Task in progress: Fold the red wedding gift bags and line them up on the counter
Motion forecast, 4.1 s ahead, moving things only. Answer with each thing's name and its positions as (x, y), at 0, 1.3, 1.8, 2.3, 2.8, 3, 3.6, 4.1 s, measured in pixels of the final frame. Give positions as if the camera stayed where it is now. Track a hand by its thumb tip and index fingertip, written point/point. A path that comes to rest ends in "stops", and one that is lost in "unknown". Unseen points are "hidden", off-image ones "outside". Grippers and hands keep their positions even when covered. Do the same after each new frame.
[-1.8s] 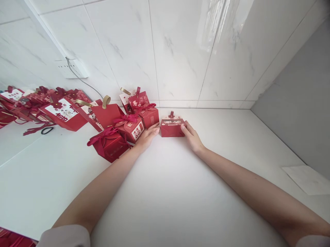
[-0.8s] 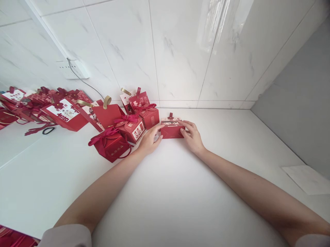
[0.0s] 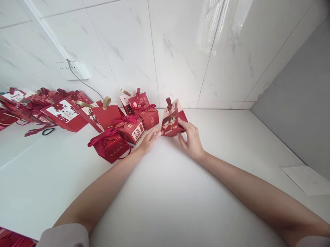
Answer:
red gift bag with cartoon couple: (173, 120) (168, 132) (167, 133) (167, 137) (171, 140) (170, 141) stops
left hand: (160, 133)/(162, 135) (163, 138)/(166, 133) (163, 138)/(166, 132) (165, 141)/(165, 130) (172, 139)/(168, 138) (168, 138)/(170, 135) (171, 141)/(166, 118) (168, 135)/(167, 116)
right hand: (179, 135)/(177, 122) (171, 140)/(173, 124) (172, 140)/(172, 125) (171, 145)/(170, 126) (172, 140)/(171, 124) (172, 139)/(171, 124) (169, 145)/(168, 126) (169, 144)/(168, 125)

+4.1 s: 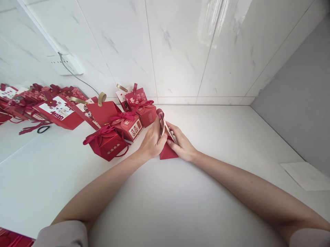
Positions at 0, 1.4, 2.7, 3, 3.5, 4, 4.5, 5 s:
red gift bag with cartoon couple: (167, 139) (170, 135) (167, 134) (165, 124) (165, 127) (169, 123) stops
left hand: (166, 132)/(165, 113) (166, 138)/(165, 118) (164, 136)/(166, 124) (156, 126)/(151, 121) (153, 125)/(154, 130) (154, 125)/(158, 125) (150, 123)/(155, 128) (157, 128)/(161, 130)
right hand: (167, 141)/(166, 122) (170, 134)/(168, 120) (167, 140)/(171, 120) (172, 132)/(177, 120) (180, 125)/(178, 132) (183, 122)/(182, 130) (189, 119)/(180, 126) (186, 120)/(179, 123)

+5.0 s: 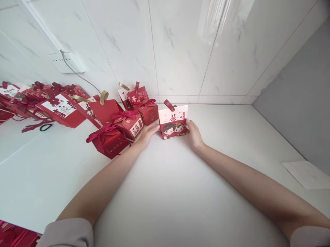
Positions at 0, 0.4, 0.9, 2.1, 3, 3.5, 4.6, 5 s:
left hand: (159, 126)/(163, 128) (159, 125)/(163, 127) (165, 134)/(163, 121) (163, 127)/(164, 122) (160, 124)/(165, 121) stops
right hand: (188, 118)/(181, 122) (182, 122)/(177, 125) (173, 132)/(174, 119) (173, 133)/(173, 122) stops

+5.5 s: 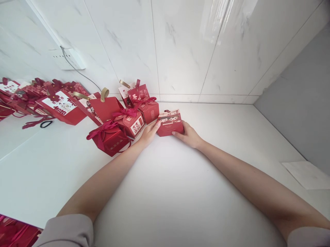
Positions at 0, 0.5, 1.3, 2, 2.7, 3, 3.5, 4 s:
red gift bag with cartoon couple: (170, 123) (170, 123) (167, 128) (169, 130) (162, 143) (164, 145) stops
left hand: (160, 122)/(165, 119) (160, 122)/(165, 119) (156, 123)/(160, 122) (152, 114)/(152, 117) (158, 128)/(159, 128) (163, 130)/(159, 125) (167, 135)/(153, 139) (168, 133)/(162, 136)
right hand: (173, 132)/(173, 121) (173, 132)/(173, 121) (181, 127)/(176, 126) (182, 127)/(178, 129) (179, 134)/(181, 137) (178, 132)/(177, 129) (173, 137)/(164, 131) (172, 138)/(164, 130)

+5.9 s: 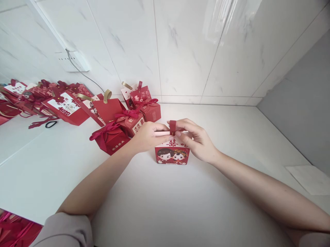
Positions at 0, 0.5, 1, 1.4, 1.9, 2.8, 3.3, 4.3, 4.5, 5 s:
red gift bag with cartoon couple: (173, 150) (173, 150) (172, 150) (169, 143) (173, 134) (168, 128) (173, 132) (171, 128) stops
left hand: (175, 140)/(175, 136) (173, 137)/(168, 142) (169, 140)/(169, 137) (157, 129)/(153, 129) (170, 155)/(167, 120) (161, 131)/(167, 122) (169, 141)/(168, 121) (165, 129)/(167, 120) stops
right hand: (178, 132)/(170, 128) (176, 135)/(172, 125) (186, 127)/(178, 129) (179, 143)/(180, 122) (176, 149)/(173, 120) (174, 140)/(172, 119) (179, 135)/(179, 115) (179, 141)/(173, 118) stops

